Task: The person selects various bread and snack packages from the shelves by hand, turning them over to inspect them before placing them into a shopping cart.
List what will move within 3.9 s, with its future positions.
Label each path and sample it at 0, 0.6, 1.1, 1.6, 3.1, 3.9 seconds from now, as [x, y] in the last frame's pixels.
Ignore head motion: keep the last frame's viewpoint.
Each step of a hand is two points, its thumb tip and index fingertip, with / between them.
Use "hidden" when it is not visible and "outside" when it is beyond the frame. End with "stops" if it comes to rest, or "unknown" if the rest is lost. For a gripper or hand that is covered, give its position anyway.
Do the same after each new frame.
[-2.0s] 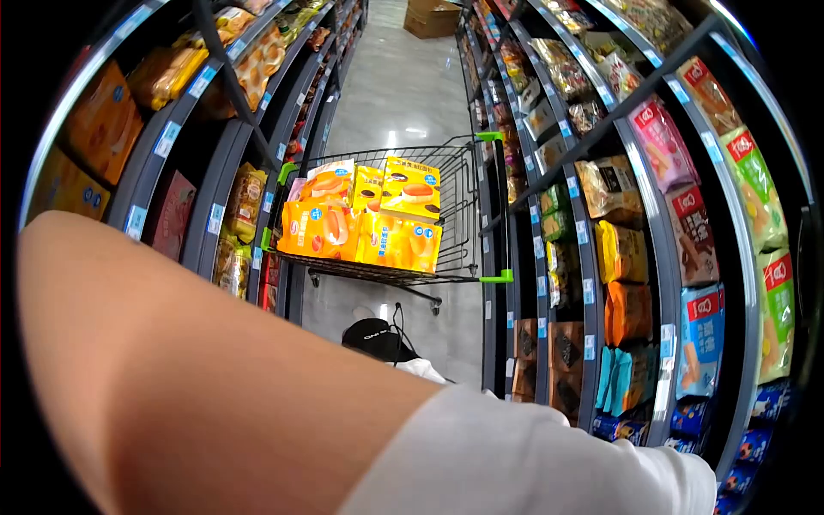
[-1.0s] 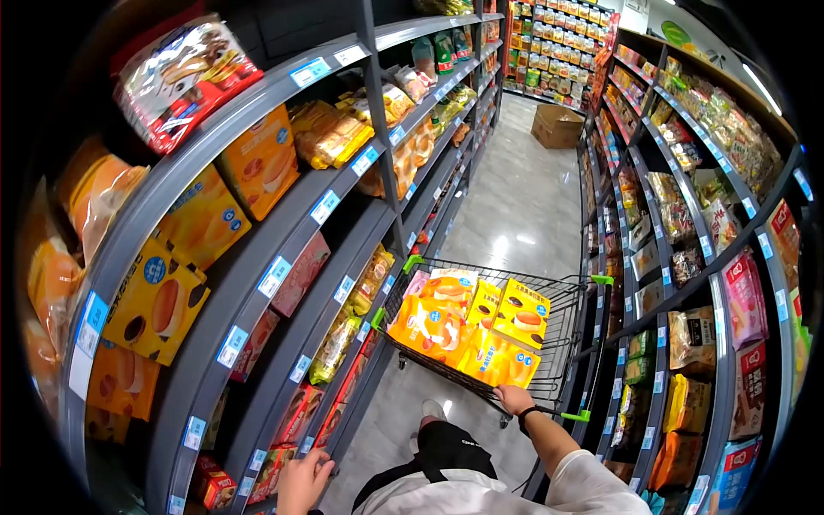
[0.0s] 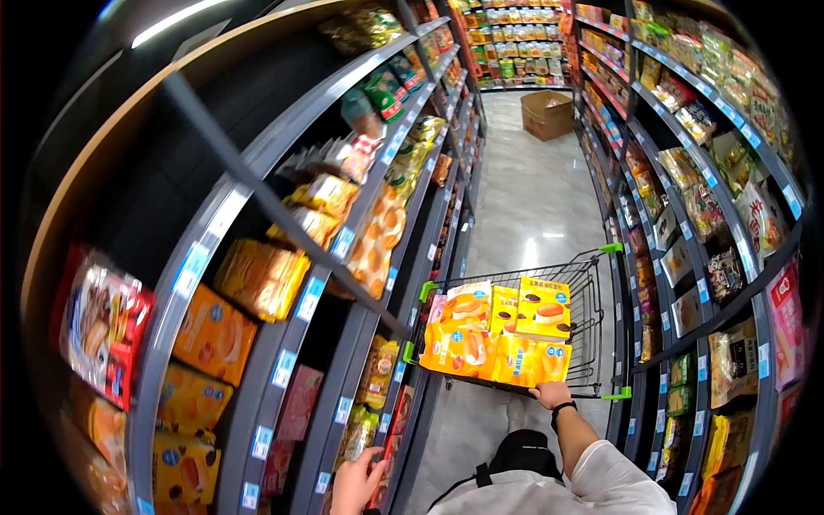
black wire shopping cart with green corners: [512, 332] [521, 276] [532, 246] [527, 225] [517, 204] [517, 204]
cream package printed with round cakes: [385, 219] [385, 219] [385, 219] [385, 219] [387, 212] [409, 183]
left hand: [384, 461]/[378, 452] [441, 356]/[434, 349] [474, 225]/[470, 220] [461, 190]/[452, 185] [451, 265]/[438, 275] [401, 224]/[389, 230]
right hand: [530, 388]/[540, 389] [539, 320]/[552, 321] [542, 277]/[555, 281] [546, 244]/[557, 246] [395, 199]/[391, 198] [401, 171]/[405, 177]

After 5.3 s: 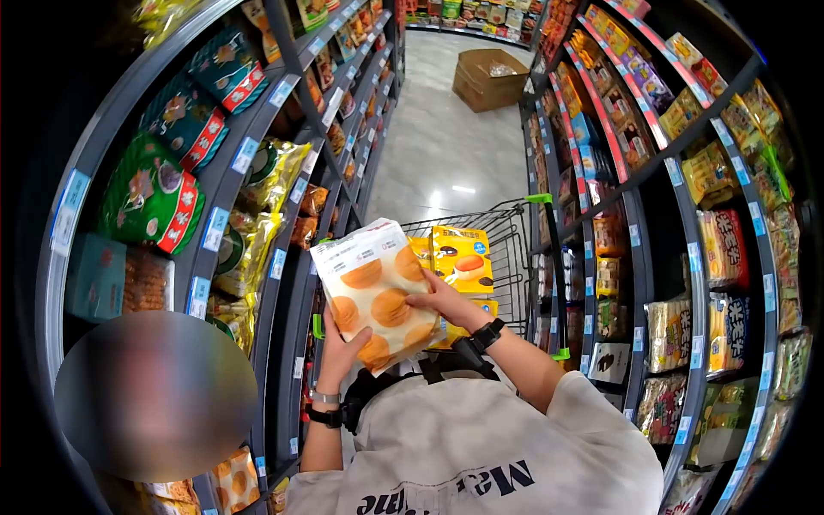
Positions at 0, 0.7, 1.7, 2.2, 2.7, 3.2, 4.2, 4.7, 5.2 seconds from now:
cream package printed with round cakes: [377, 295] [481, 253] stops
cream package printed with round cakes: [234, 479] [234, 479] [234, 479] [240, 481] [267, 467] [286, 398] [413, 254] stops
left hand: [367, 328]/[335, 295] [318, 353]/[297, 329] [245, 502]/[228, 500] outside [256, 495]/[258, 474] [279, 432]/[259, 408] [355, 368]/[348, 343] [288, 383]/[282, 370] [223, 384]/[212, 381]
right hand: [406, 296]/[405, 269] [492, 257]/[503, 241] [244, 424]/[245, 417] [221, 472]/[226, 463] [236, 457]/[251, 463] [307, 396]/[310, 380] [423, 267]/[432, 259] [432, 271]/[433, 262] [352, 287]/[346, 283]

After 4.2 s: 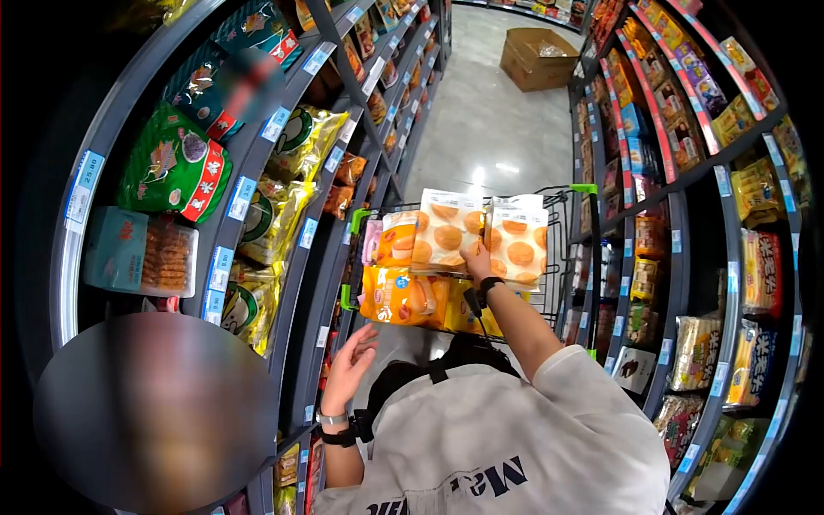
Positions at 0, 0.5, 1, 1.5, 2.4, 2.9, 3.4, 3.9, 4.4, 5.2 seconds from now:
yellow snack bag with green cartoon logo: [251, 306] [251, 306] [251, 306] [267, 305] [311, 354] [408, 341] [524, 287] [490, 299] stops
left hand: [375, 349]/[371, 322] [306, 357]/[302, 343] [241, 352]/[231, 348] [237, 325]/[233, 318] [295, 407]/[286, 384] [400, 385]/[386, 369] [483, 359]/[480, 335] [412, 398]/[404, 376] [394, 406]/[389, 393] [292, 421]/[292, 414]
right hand: [458, 247]/[469, 239] [467, 252]/[469, 243] [382, 263]/[376, 259] [357, 285]/[351, 277] [321, 366]/[317, 335] [448, 362]/[446, 320] [564, 313]/[568, 285] [512, 274]/[505, 261] [489, 292]/[492, 268] [493, 294]/[494, 275]

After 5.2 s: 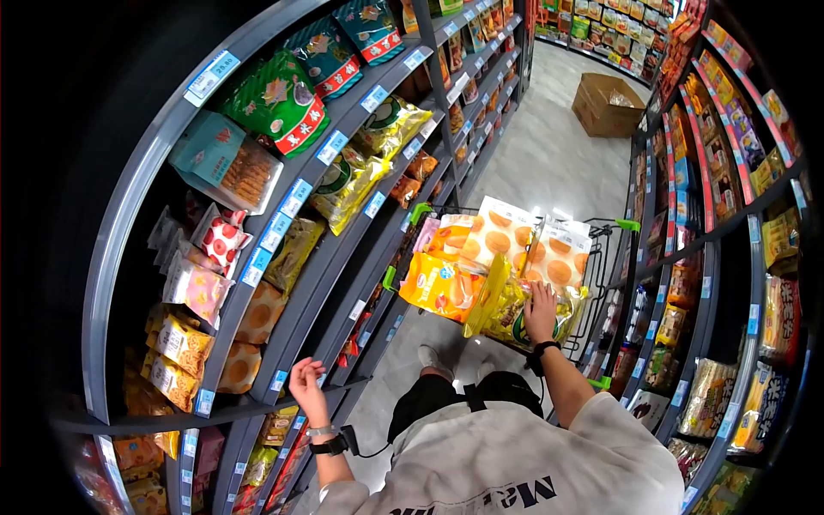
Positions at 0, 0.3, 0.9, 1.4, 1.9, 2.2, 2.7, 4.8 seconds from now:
black wire shopping cart with green corners: [502, 281] [502, 281] [507, 279] [512, 280] [517, 266] [513, 266] [525, 273] [540, 219]
left hand: [308, 361]/[310, 356] [271, 365]/[272, 358] [324, 329]/[326, 321] [341, 391]/[343, 382] [316, 451]/[312, 442] [318, 503]/[314, 496] [319, 511]/[318, 504] outside
right hand: [529, 298]/[534, 280] [532, 297]/[541, 275] [620, 314]/[624, 315] [623, 305]/[623, 312] [618, 314]/[623, 318] [612, 323]/[618, 331] [605, 341]/[600, 343] [626, 248]/[632, 248]

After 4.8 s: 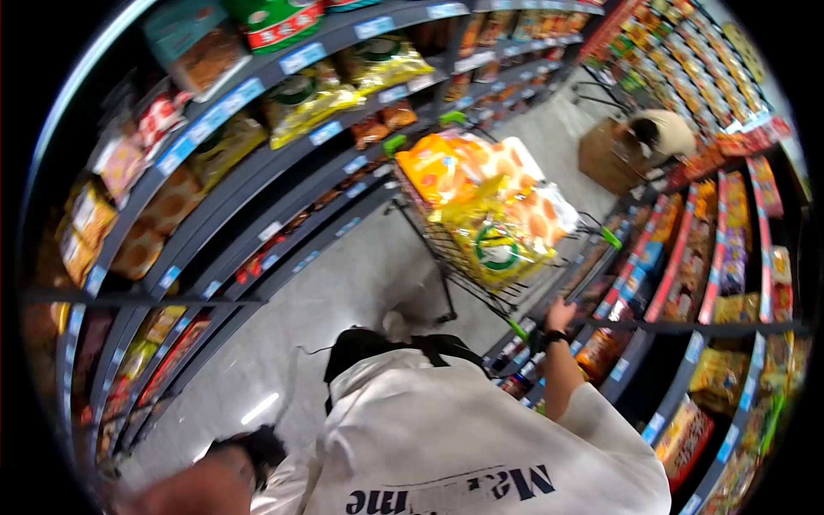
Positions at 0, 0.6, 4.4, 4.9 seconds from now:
black wire shopping cart with green corners: [489, 221] [498, 214] hidden [497, 203]
left hand: outside/[172, 498] [170, 268]/[219, 216] unknown

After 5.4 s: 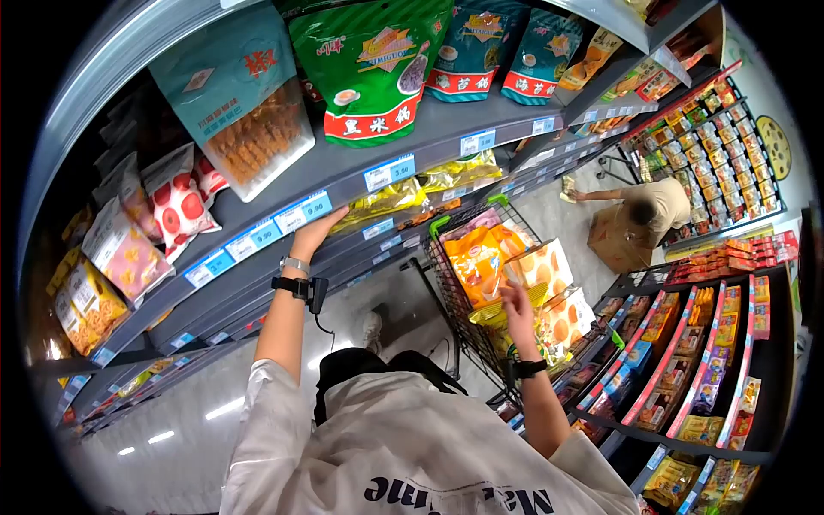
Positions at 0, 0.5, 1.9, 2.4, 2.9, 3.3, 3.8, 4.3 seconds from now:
yellow snack bag with green cartoon logo: [380, 203] [377, 233] [525, 209] [519, 201] [573, 182] stops
yellow snack bag with green cartoon logo: [460, 173] [460, 173] [460, 173] [460, 173] [460, 173] [459, 179] [458, 204] [455, 224]
left hand: [345, 206]/[340, 200] [340, 256]/[336, 233] [410, 259]/[411, 236] [394, 279]/[391, 258] [424, 204]/[412, 185] [430, 166]/[423, 165] [443, 220]/[421, 195] [440, 247]/[432, 225]
right hand: [504, 297]/[507, 279] [448, 254]/[446, 237] [504, 223]/[502, 232] [484, 223]/[489, 237] [516, 194]/[522, 186] [488, 158]/[488, 155] [491, 214]/[488, 190] [489, 245]/[485, 222]

